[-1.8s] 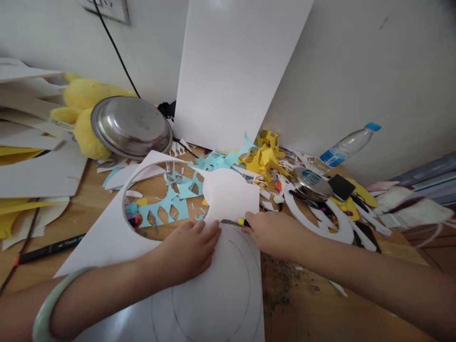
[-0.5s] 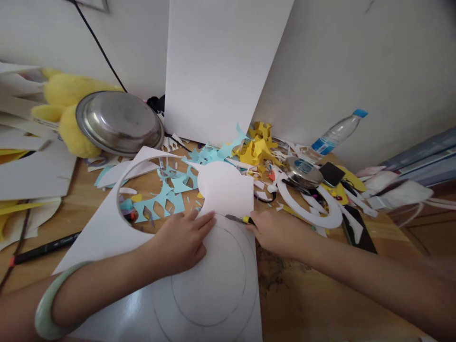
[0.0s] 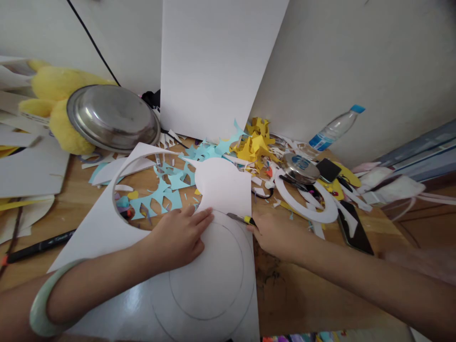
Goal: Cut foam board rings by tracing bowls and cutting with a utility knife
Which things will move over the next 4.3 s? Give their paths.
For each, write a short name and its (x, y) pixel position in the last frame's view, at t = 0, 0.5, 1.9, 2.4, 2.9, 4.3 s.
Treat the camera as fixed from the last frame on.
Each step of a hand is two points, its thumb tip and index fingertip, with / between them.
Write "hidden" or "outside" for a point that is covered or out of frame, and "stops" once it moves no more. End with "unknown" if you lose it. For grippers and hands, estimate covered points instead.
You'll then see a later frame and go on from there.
black and yellow utility knife: (250, 221) (256, 227) (263, 242) (274, 258) (322, 294) (284, 255)
white foam board with traced circles and a round hole: (169, 253) (169, 252) (169, 252) (168, 252) (169, 252) (178, 243)
left hand: (197, 236)/(212, 217) (196, 235)/(212, 217) (198, 234)/(212, 217) (197, 234)/(212, 218) (202, 227)/(210, 207) (211, 211)/(215, 209)
right hand: (249, 225)/(253, 226) (253, 230)/(259, 233) (262, 246)/(268, 254) (272, 260)/(276, 268) (286, 261)/(289, 271) (268, 238)/(258, 229)

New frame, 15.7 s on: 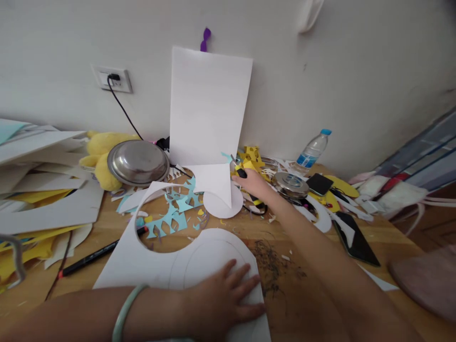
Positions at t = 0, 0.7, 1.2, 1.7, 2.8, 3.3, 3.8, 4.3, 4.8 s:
black and yellow utility knife: (249, 187) (271, 220) (290, 203) (277, 208) (241, 198) (239, 199) stops
white foam board with traced circles and a round hole: (178, 271) (182, 248) stops
left hand: outside/(268, 309) (247, 301)/(256, 253) stops
right hand: (234, 179)/(238, 181) (268, 206)/(255, 201) (270, 211)/(272, 209) (263, 211)/(265, 209) (235, 198)/(238, 201) (234, 196)/(238, 201) stops

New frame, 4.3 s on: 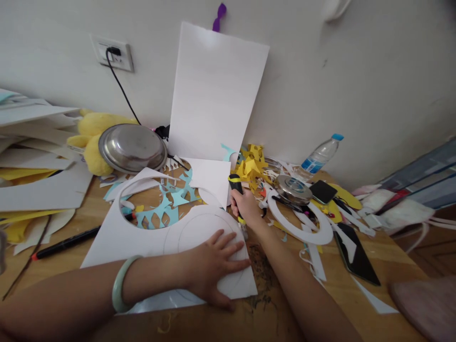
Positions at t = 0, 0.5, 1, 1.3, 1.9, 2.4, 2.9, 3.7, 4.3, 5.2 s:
black and yellow utility knife: (237, 198) (236, 198) (236, 193) (233, 193) (229, 192) (227, 192) (228, 190) (223, 190) (225, 167) (237, 193)
right hand: (231, 194)/(234, 200) (229, 193)/(233, 199) (229, 188)/(233, 193) (227, 187)/(232, 191) (223, 188)/(228, 191) (221, 189)/(225, 192) (222, 187)/(226, 192) (217, 188)/(221, 192) (217, 166)/(221, 170) (228, 189)/(233, 193)

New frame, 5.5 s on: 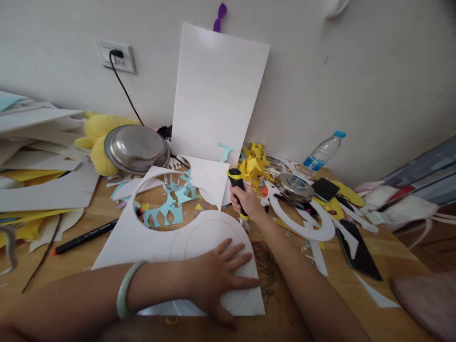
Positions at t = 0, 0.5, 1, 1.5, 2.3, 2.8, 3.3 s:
black and yellow utility knife: (239, 194) (235, 192) (231, 191) (225, 182) (216, 183) (197, 210) (247, 190)
white foam board with traced circles and a round hole: (177, 247) (177, 246) (177, 246) (176, 246) (177, 247) (177, 249) (183, 218)
right hand: (229, 190)/(235, 193) (227, 190)/(234, 195) (224, 189)/(229, 195) (218, 183)/(221, 189) (211, 183)/(215, 188) (196, 216)/(195, 211) (241, 198)/(238, 194)

